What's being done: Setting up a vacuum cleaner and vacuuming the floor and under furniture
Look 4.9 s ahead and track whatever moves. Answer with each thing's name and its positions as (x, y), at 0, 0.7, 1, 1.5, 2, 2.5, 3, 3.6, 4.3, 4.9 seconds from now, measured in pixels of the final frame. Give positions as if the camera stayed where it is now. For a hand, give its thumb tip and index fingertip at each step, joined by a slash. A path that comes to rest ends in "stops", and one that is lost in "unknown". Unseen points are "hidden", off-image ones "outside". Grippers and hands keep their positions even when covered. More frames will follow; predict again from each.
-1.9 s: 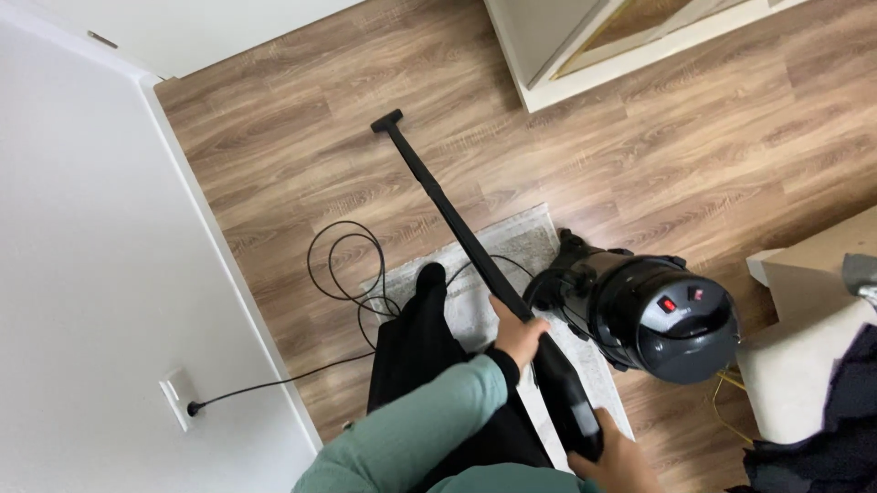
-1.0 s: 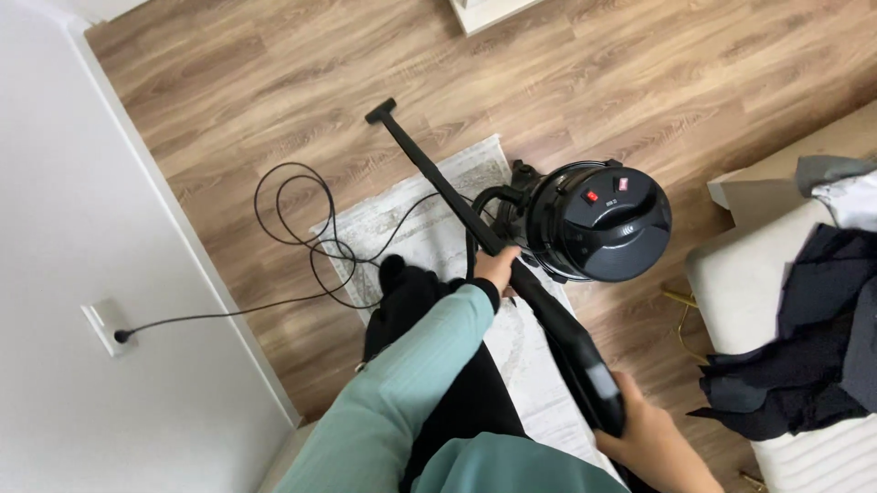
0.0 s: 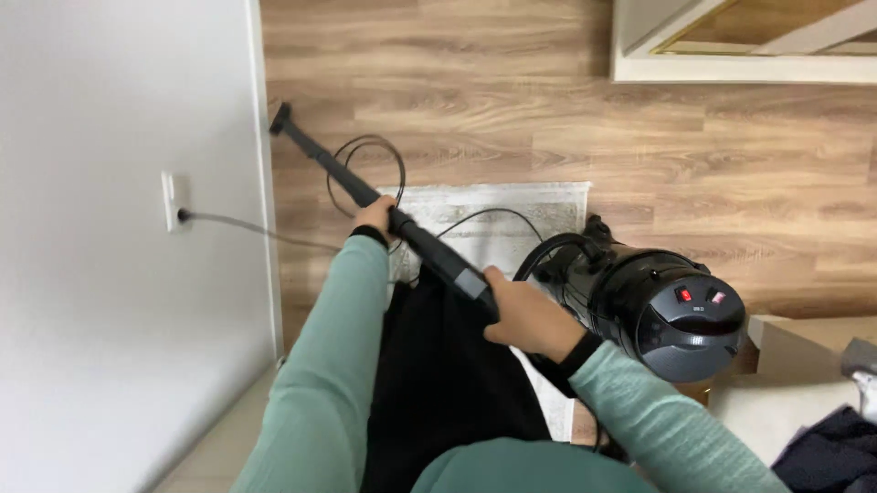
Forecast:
black vacuum wand with floor nozzle: (380, 210) (583, 300) (590, 314) (428, 315) (488, 344) (552, 409) (441, 360) (405, 389) (462, 452) (571, 421)
left hand: (409, 201)/(386, 214) (608, 293)/(566, 292) (607, 298)/(583, 296) (462, 293)/(435, 305) (503, 309)/(501, 310) (555, 376)/(555, 384) (466, 330)/(459, 337) (440, 363)/(428, 361) (483, 417)/(466, 421) (591, 387)/(552, 394)
right hand: (489, 336)/(485, 288) (759, 475)/(756, 423) (772, 485)/(757, 423) (548, 413)/(536, 361) outside/(641, 449) outside (589, 492)/(579, 444) outside/(528, 451) outside/(585, 457) outside/(759, 473)

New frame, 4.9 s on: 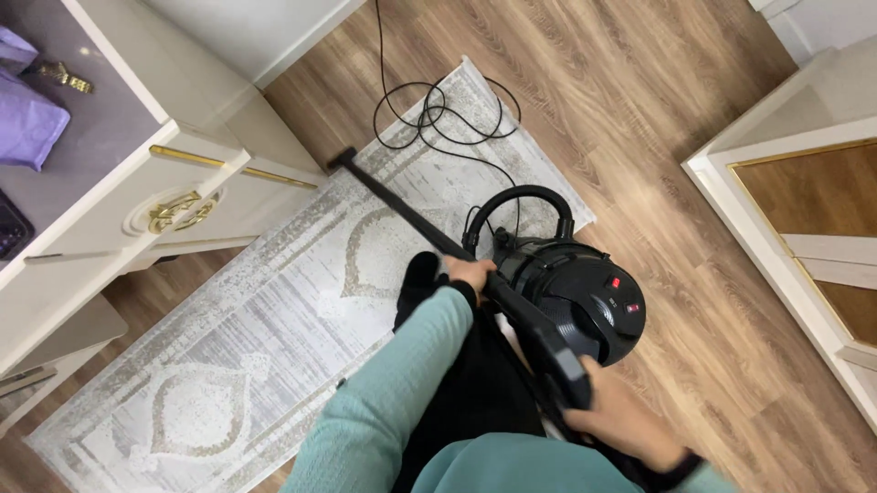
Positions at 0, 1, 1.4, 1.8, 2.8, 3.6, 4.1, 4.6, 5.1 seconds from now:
black vacuum wand with floor nozzle: (459, 256) (484, 167) (479, 172) (454, 197) (614, 208) (603, 444) (580, 403) (436, 362) (465, 368)
black canister vacuum cleaner: (575, 299) (575, 299) (575, 299) (575, 299) (575, 299) (575, 299) (566, 284) (612, 242) (633, 247)
left hand: (491, 263)/(451, 255) (510, 208)/(484, 195) (505, 216)/(482, 196) (465, 204)/(445, 198) (602, 261)/(583, 244) (571, 341)/(583, 333) (543, 289)/(551, 277) (612, 241)/(614, 221) (480, 335)/(490, 325)
right hand: (570, 416)/(565, 383) (499, 342)/(521, 320) (479, 348)/(506, 322) (475, 372)/(496, 331) (554, 329)/(582, 323) outside (458, 402)/(452, 424) (323, 262)/(316, 295) (406, 284)/(387, 304)

